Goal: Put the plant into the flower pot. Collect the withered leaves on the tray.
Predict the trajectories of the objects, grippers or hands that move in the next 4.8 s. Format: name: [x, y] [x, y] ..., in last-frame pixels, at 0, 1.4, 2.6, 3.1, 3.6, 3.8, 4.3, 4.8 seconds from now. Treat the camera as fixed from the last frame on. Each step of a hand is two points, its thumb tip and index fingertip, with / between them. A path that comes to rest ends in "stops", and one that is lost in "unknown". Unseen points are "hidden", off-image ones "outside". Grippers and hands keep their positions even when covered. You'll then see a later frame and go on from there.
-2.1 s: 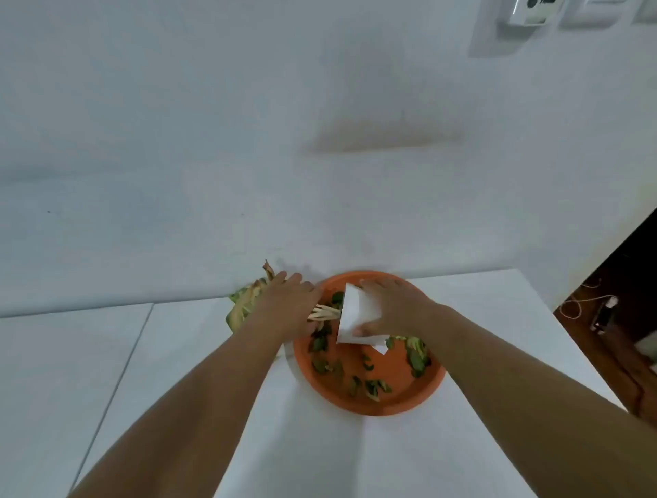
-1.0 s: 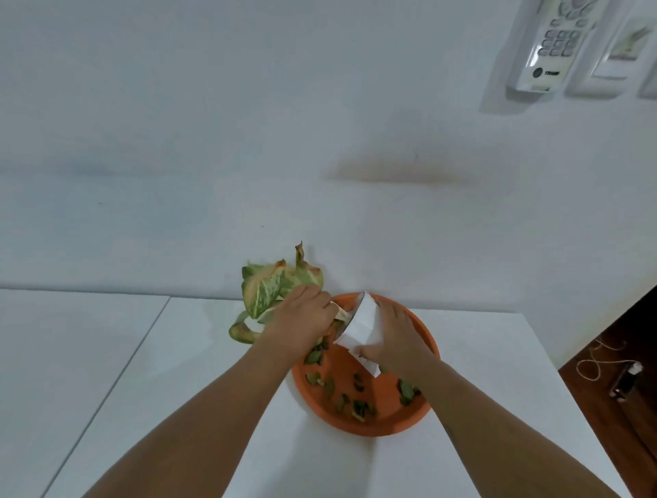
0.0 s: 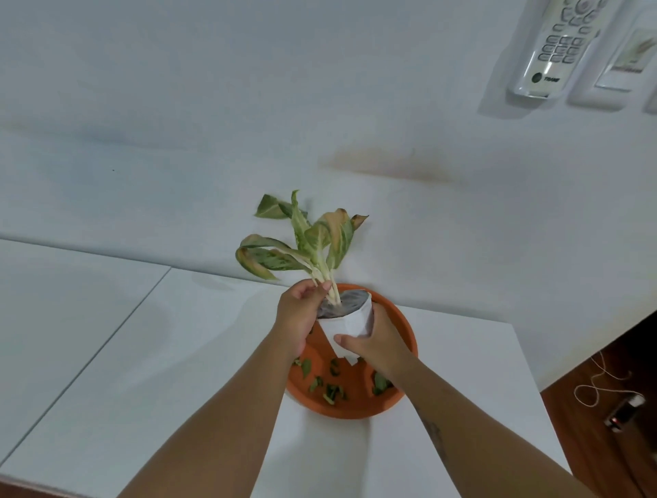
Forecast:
bunch of withered leaves with a pointed yellow leaf: [316, 384] [316, 384] [328, 393] [328, 387] [335, 385] [329, 382] [338, 377] [338, 355]
bunch of withered green leaves: [381, 383] [381, 383] [357, 372] [356, 389] [369, 389] [362, 387] [360, 381] [364, 370]
left hand: [330, 282]/[331, 286] [326, 308]/[323, 303] [324, 377]/[321, 364] [343, 395]/[344, 370] [350, 398]/[334, 360] [347, 398]/[339, 364] [345, 399]/[348, 367] [328, 365]/[331, 358]
right hand: [332, 339]/[352, 306] [359, 321]/[359, 309] [354, 381]/[352, 374] [355, 389]/[354, 390] [361, 352]/[367, 337] [357, 383]/[359, 380] [360, 393]/[354, 382] [364, 359]/[354, 357]

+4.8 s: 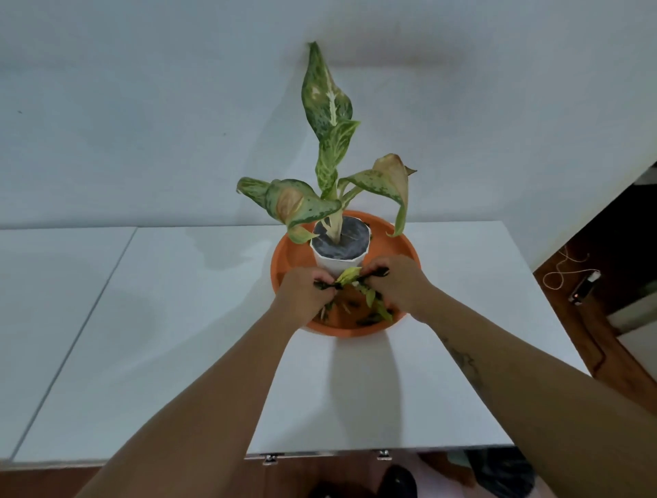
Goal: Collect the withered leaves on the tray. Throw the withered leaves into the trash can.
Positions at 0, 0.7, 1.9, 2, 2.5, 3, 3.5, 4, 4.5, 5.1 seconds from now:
bunch of withered leaves with a pointed yellow leaf: [338, 281] [337, 265] [364, 269] [369, 270] [460, 292] [643, 341] outside [621, 388] [568, 410] [508, 430]
bunch of withered green leaves: [371, 286] [381, 274] [404, 275] [413, 273] [508, 293] outside outside outside [600, 421] [532, 444]
left hand: [334, 290]/[335, 283] [345, 274]/[346, 268] [369, 280]/[369, 275] [375, 281]/[374, 276] [459, 300]/[459, 299] [634, 346]/[631, 344] outside [625, 397]/[611, 390] [574, 419]/[562, 414] [512, 438]/[502, 434]
right hand: [369, 277]/[359, 276] [378, 269]/[371, 267] [402, 269]/[390, 269] [413, 268]/[400, 268] [508, 289]/[499, 286] outside outside outside [596, 421]/[598, 419] [531, 444]/[536, 443]

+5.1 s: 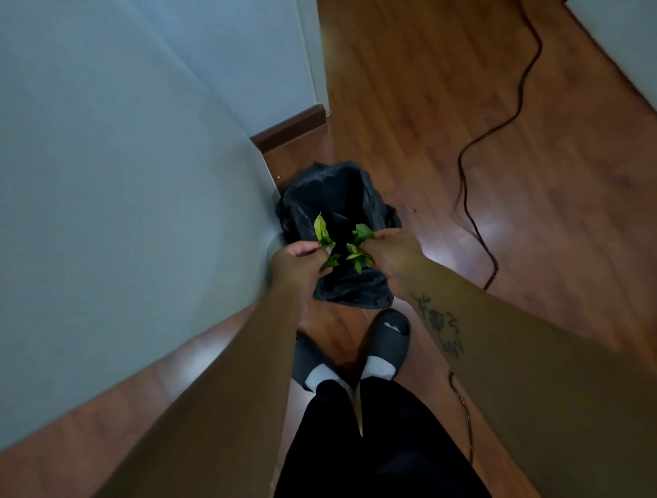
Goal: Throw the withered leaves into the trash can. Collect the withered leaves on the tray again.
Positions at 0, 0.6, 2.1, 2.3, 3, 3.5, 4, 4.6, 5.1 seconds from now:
bunch of withered leaves with a pointed yellow leaf: [325, 241] [340, 245] hidden hidden hidden hidden hidden hidden hidden
left hand: [329, 252]/[323, 248] [332, 233]/[328, 228] unknown
right hand: [362, 247]/[363, 246] [365, 238]/[364, 228] unknown

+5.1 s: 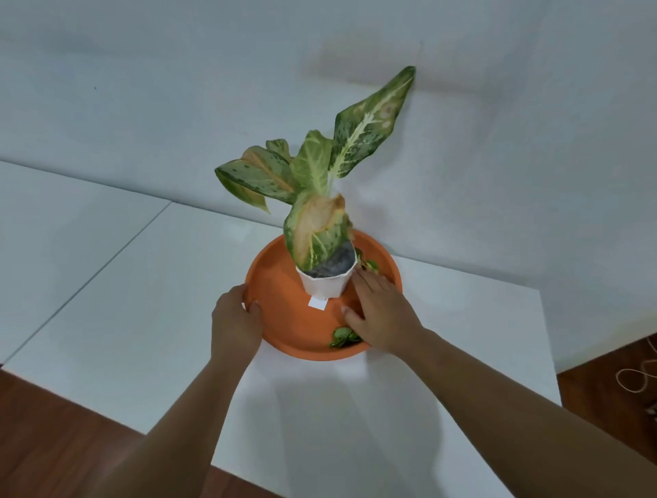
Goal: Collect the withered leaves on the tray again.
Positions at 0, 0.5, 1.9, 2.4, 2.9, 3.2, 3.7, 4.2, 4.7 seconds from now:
small bunch of yellow-green leaf scraps: [345, 337] [345, 337] [345, 337] [332, 333] [331, 327] [330, 325] [313, 308] [314, 299] [333, 307]
small bunch of dark green leaf scraps: [368, 265] hidden [352, 313] [346, 331] [345, 326] [343, 321] [345, 301] [347, 293] [370, 295]
left hand: [251, 303]/[247, 289] [252, 299]/[242, 283] [269, 310]/[257, 288] [319, 331]/[316, 314] [338, 342]/[339, 308] [330, 328]/[332, 316] [310, 310]/[312, 304] [315, 298]/[318, 294] [333, 305]/[336, 297]
right hand: [343, 308]/[351, 271] [339, 283]/[339, 249] [340, 311]/[343, 287] [346, 331]/[344, 295] [350, 340]/[337, 305] [346, 329]/[334, 312] [351, 303]/[345, 298] [350, 296]/[344, 289] [368, 299]/[364, 292]

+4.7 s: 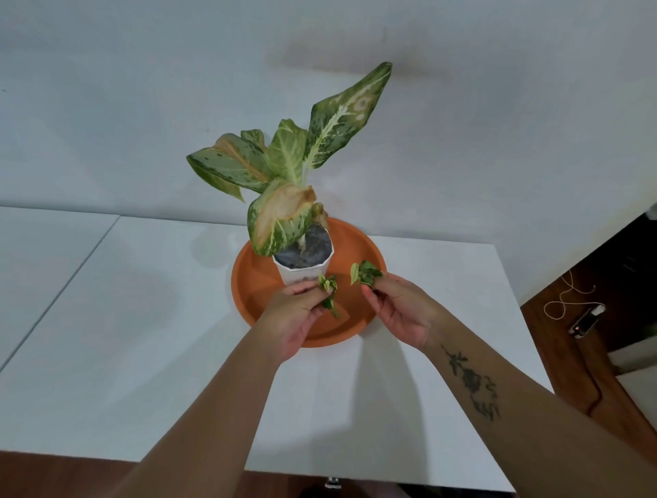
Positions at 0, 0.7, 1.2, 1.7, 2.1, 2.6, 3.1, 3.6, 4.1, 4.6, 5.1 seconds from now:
small bunch of yellow-green leaf scraps: [328, 293] [292, 300] [295, 299] [313, 308] [323, 312] [305, 313] [314, 312] [285, 299] [311, 315] [282, 282] [299, 311]
small bunch of dark green leaf scraps: [365, 273] [349, 293] [335, 309] [358, 290] [364, 294] [346, 294] [342, 296] [320, 306] [340, 293] [342, 282] [332, 290]
left hand: [332, 290]/[332, 281] [296, 299]/[295, 297] [297, 296]/[296, 293] [311, 305]/[314, 301] [319, 307]/[318, 309] [307, 317]/[304, 314] [307, 321]/[310, 314] [290, 307]/[283, 309] [307, 321]/[307, 317] [290, 289]/[288, 293] [293, 317]/[295, 317]
right hand: [365, 277]/[359, 272] [353, 296]/[343, 294] [345, 310]/[328, 304] [357, 296]/[359, 298] [358, 298]/[364, 301] [343, 300]/[343, 301] [338, 305]/[340, 305] [324, 312]/[318, 308] [350, 296]/[345, 302] [340, 293]/[342, 299] [333, 299]/[336, 302]

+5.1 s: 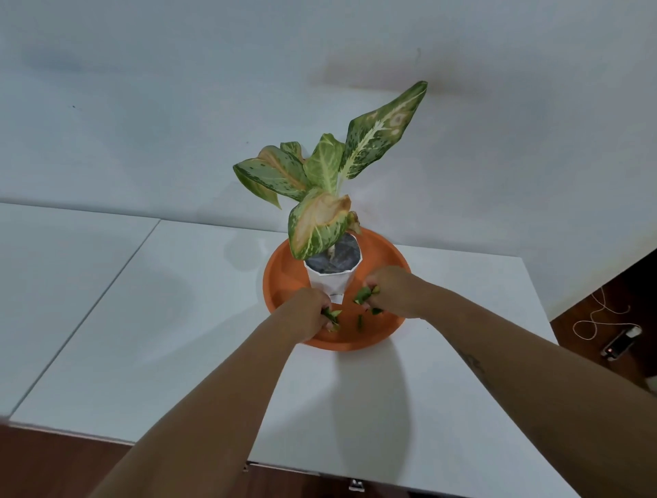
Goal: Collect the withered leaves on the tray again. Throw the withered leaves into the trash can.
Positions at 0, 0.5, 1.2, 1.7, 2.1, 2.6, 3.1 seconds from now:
small bunch of yellow-green leaf scraps: [332, 315] [314, 290] [391, 300] [575, 354] outside [565, 463] [514, 476]
small bunch of dark green leaf scraps: [365, 296] [378, 283] [449, 281] [640, 344] outside [612, 468] [528, 490]
left hand: [327, 320]/[328, 320] [319, 295]/[313, 299] [399, 303]/[397, 302] [586, 362]/[580, 361] outside [567, 469]/[570, 472] [520, 486]/[502, 469]
right hand: [366, 305]/[370, 307] [378, 288]/[373, 294] [442, 289]/[437, 290] [634, 350]/[618, 349] outside [608, 473]/[603, 471] [529, 496]/[522, 482]

